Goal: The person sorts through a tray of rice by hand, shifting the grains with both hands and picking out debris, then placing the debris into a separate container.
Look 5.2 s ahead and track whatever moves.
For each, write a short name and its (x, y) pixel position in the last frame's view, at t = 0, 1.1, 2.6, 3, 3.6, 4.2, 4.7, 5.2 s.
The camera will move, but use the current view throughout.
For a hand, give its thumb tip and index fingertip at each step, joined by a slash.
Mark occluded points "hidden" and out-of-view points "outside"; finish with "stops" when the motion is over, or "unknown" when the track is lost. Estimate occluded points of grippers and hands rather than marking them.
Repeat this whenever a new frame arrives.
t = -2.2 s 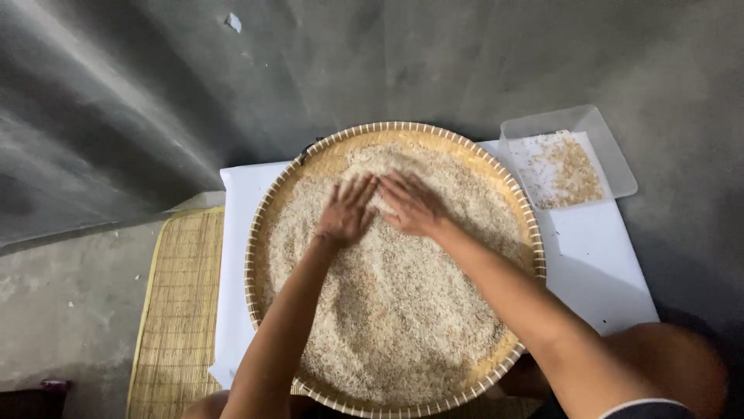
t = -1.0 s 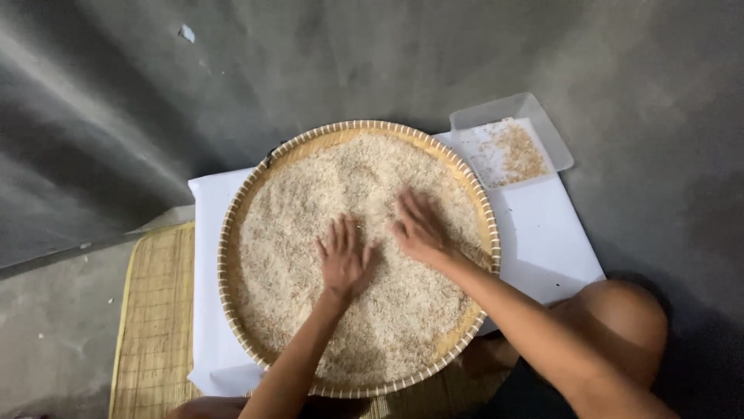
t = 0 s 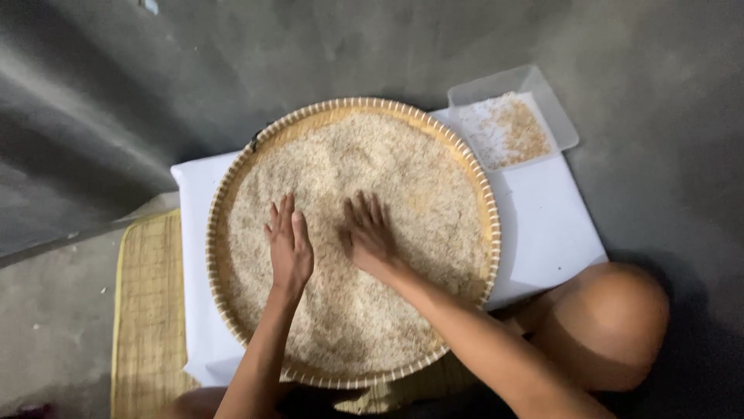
left hand: (298, 211)/(292, 192) (318, 234)/(306, 212) (344, 266)/(344, 262) (321, 252)/(326, 257) (328, 273)/(331, 268) (330, 273)/(335, 269) (311, 253)/(320, 253) (338, 267)/(341, 261)
right hand: (338, 228)/(346, 201) (397, 229)/(389, 218) (365, 252)/(355, 253) (347, 264)/(345, 264) (347, 245)/(340, 247) (343, 262)/(339, 258) (346, 272)/(346, 270) (351, 254)/(344, 255)

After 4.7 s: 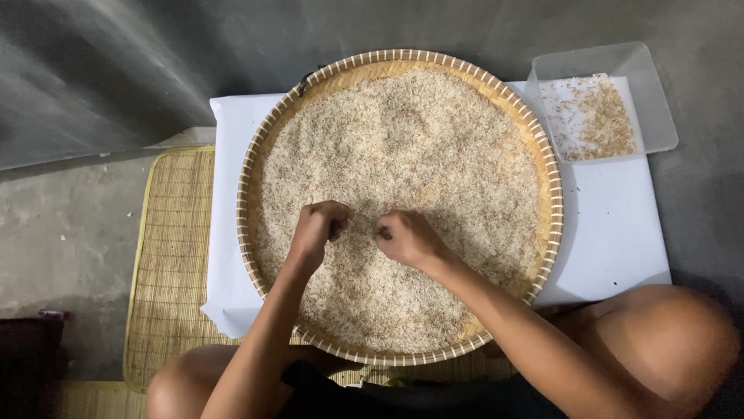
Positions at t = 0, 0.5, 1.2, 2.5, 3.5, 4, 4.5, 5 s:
left hand: (344, 215)/(352, 216) (370, 234)/(373, 228) (360, 248)/(361, 244) (355, 262)/(353, 256) (358, 234)/(357, 234) (363, 230)/(362, 226) (333, 203)/(340, 206) (347, 236)/(346, 235)
right hand: (377, 241)/(378, 238) (387, 223)/(379, 222) (375, 230)/(371, 228) (382, 233)/(372, 230) (385, 219)/(374, 217) (391, 209)/(385, 208) (373, 230)/(372, 225) (392, 213)/(375, 202)

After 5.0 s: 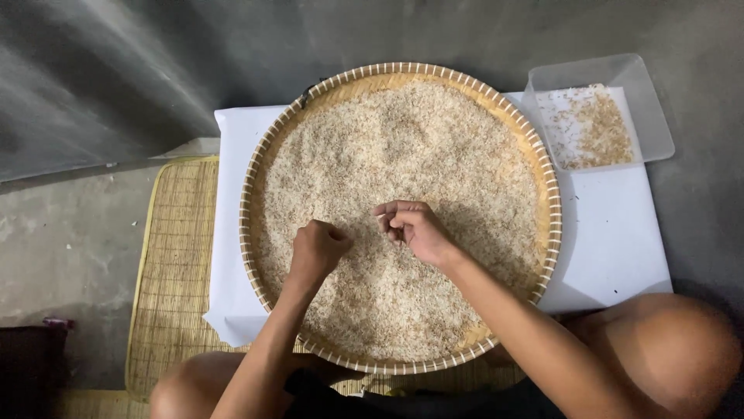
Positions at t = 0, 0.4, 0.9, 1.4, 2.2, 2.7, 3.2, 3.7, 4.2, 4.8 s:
left hand: (348, 244)/(347, 244) (348, 232)/(353, 232) (340, 221)/(342, 221) (363, 232)/(360, 226) (364, 244)/(364, 242) (357, 219)/(365, 221) (374, 232)/(376, 231) (386, 237)/(384, 232) (358, 218)/(364, 217) (369, 244)/(369, 242)
right hand: (392, 221)/(375, 210) (397, 223)/(380, 214) (376, 236)/(376, 235) (386, 217)/(380, 221) (405, 203)/(400, 202) (394, 228)/(391, 227) (405, 222)/(397, 218) (421, 197)/(416, 194) (395, 227)/(395, 219) (400, 214)/(393, 211)

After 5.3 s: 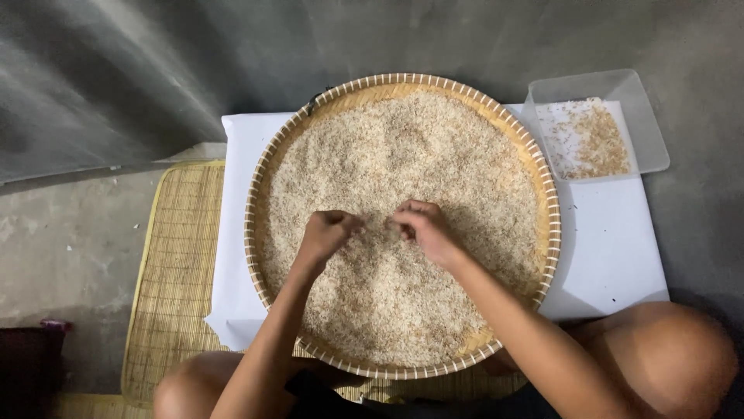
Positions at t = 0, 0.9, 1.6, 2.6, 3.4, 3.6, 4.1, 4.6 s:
left hand: (358, 224)/(362, 225) (365, 262)/(369, 261) (371, 232)/(377, 233) (377, 244)/(376, 242) (375, 241)/(377, 243) (361, 220)/(375, 218) (382, 254)/(383, 246) (370, 217)/(375, 218)
right hand: (397, 216)/(391, 216) (394, 248)/(392, 245) (418, 216)/(411, 214) (418, 220)/(408, 210) (413, 224)/(406, 222) (416, 234)/(406, 229) (424, 223)/(417, 217) (396, 251)/(395, 251)

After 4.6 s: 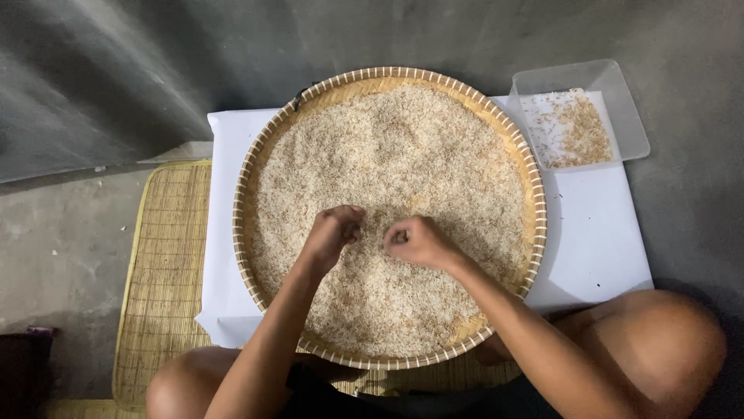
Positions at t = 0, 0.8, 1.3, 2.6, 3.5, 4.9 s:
left hand: (361, 215)/(366, 215) (347, 216)/(347, 223) (347, 228)/(340, 228) (326, 160)/(299, 133) (364, 118)/(346, 92) (355, 215)/(362, 155)
right hand: (387, 248)/(386, 248) (409, 216)/(402, 213) (389, 226)/(392, 236) (453, 156)/(470, 125) (387, 112)/(393, 87) (426, 187)/(415, 149)

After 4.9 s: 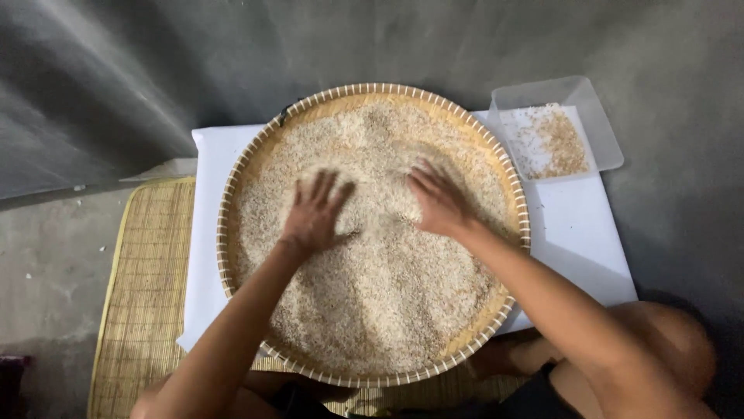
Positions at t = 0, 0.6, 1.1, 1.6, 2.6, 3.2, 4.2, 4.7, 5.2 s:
left hand: (347, 240)/(354, 181) (376, 271)/(364, 233) (373, 315)/(377, 250) (343, 259)/(327, 201) (339, 280)/(360, 228) (360, 248)/(356, 229) (319, 256)/(299, 235) (357, 251)/(365, 247) (311, 195)/(291, 184)
right hand: (417, 211)/(405, 174) (390, 269)/(390, 239) (420, 300)/(385, 244) (416, 234)/(426, 191) (419, 273)/(397, 223) (395, 236)/(403, 222) (438, 232)/(447, 203) (393, 250)/(386, 255) (427, 182)/(444, 160)

